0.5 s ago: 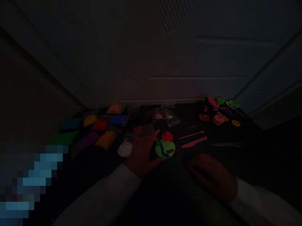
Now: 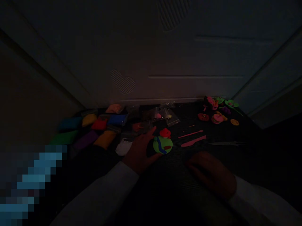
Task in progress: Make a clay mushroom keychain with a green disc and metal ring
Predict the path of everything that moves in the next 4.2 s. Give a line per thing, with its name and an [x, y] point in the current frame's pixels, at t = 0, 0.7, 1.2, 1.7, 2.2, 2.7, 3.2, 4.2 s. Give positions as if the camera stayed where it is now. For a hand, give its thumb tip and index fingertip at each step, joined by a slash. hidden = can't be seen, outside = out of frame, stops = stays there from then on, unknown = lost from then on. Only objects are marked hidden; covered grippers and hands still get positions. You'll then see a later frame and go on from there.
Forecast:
left hand: [160, 153]/[156, 128] [158, 154]/[155, 128] [155, 149]/[152, 127] [154, 146]/[151, 127] [154, 146]/[151, 128] [153, 145]/[152, 129] stops
right hand: [193, 168]/[186, 164] [197, 176]/[190, 156] [187, 191]/[178, 176] [176, 172]/[175, 172] [170, 175]/[167, 174] [166, 180]/[164, 178] [175, 166]/[174, 167] [190, 123]/[189, 117]

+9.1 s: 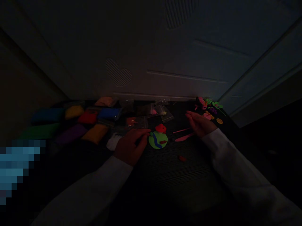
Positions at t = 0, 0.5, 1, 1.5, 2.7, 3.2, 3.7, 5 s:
right hand: [195, 111]/[190, 110] [195, 111]/[189, 110] [194, 111]/[188, 110] [194, 111]/[188, 110] [191, 113]/[186, 112] [188, 113]/[183, 111] [182, 168]/[178, 157] [183, 183]/[175, 158]

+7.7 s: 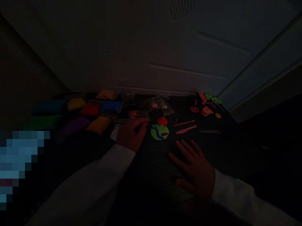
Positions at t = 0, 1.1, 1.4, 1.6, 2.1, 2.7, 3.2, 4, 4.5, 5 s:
left hand: [145, 124]/[149, 120] [146, 125]/[149, 121] [146, 125]/[150, 122] [146, 125]/[149, 121] [146, 125]/[150, 121] [145, 124]/[148, 120] [147, 122]/[147, 119] [107, 104]/[102, 95] [116, 111]/[116, 101] [118, 111]/[119, 102]
right hand: [177, 179]/[171, 152] [181, 161]/[179, 146] [174, 158]/[175, 153] [173, 163]/[173, 155] [167, 177]/[165, 151] [174, 163]/[167, 150] unknown

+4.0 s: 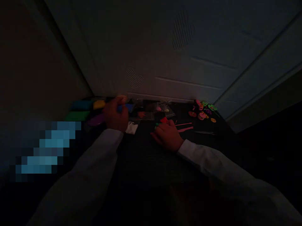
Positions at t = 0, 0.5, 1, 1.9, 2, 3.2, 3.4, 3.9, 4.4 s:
left hand: [125, 105]/[122, 98] [130, 110]/[131, 103] [132, 110]/[133, 104] stops
right hand: [153, 138]/[154, 131] [151, 141]/[156, 140] [149, 139]/[154, 137] [145, 141]/[151, 138] [146, 143]/[152, 140] [139, 149]/[147, 142] [138, 147]/[146, 141] [136, 154]/[144, 146] [135, 156]/[143, 147]

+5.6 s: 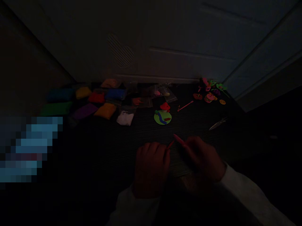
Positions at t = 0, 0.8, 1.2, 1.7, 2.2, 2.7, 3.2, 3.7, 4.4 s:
pink plastic clay knife: [182, 143] [175, 149] [174, 150] [174, 150] [172, 148] [195, 121] [198, 123] [198, 123] hidden
left hand: [167, 151]/[167, 152] [170, 151]/[169, 149] [169, 151]/[168, 150] [168, 151]/[168, 151] [167, 152]/[167, 153] [142, 109]/[140, 106] [150, 117]/[147, 116] [134, 100]/[134, 98] unknown
right hand: [186, 145]/[185, 142] [181, 158]/[177, 155] [180, 158]/[177, 157] [178, 158]/[178, 159] [179, 158]/[177, 158] [196, 127]/[196, 121] [172, 147]/[166, 142] [170, 144]/[167, 141] unknown

